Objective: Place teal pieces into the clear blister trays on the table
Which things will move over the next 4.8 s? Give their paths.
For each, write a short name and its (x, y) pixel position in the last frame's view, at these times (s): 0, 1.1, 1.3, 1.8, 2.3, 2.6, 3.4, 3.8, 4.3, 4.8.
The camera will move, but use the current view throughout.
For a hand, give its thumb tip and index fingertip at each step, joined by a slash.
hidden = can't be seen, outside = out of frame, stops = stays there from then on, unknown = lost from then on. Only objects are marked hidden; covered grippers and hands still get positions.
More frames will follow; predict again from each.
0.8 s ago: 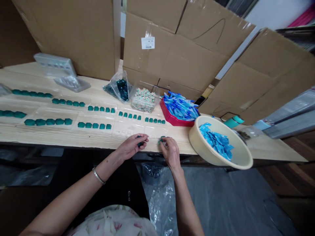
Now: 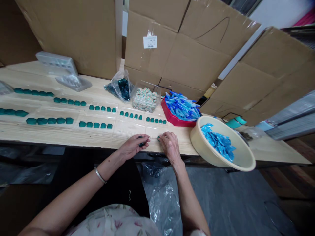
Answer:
small teal piece: (143, 144) (146, 137) (144, 138) (148, 141) (152, 137) (151, 138) (150, 140) stops
small teal piece: hidden (137, 136) (137, 135) (141, 137) (134, 133) (134, 133) (143, 130) (145, 133) stops
left hand: (148, 137)/(148, 138) (146, 136)/(146, 134) (147, 137)/(147, 133) (150, 141)/(150, 133) (142, 134)/(143, 132) (137, 126)/(142, 129) (140, 129)/(143, 129) (142, 135)/(143, 132) (141, 134)/(140, 132) (141, 136)/(140, 131)
right hand: (160, 138)/(158, 139) (150, 137)/(150, 132) (149, 139)/(149, 133) (155, 140)/(154, 138) (155, 137)/(152, 136) (154, 138)/(151, 137) (144, 134)/(143, 129) (143, 137)/(146, 132) stops

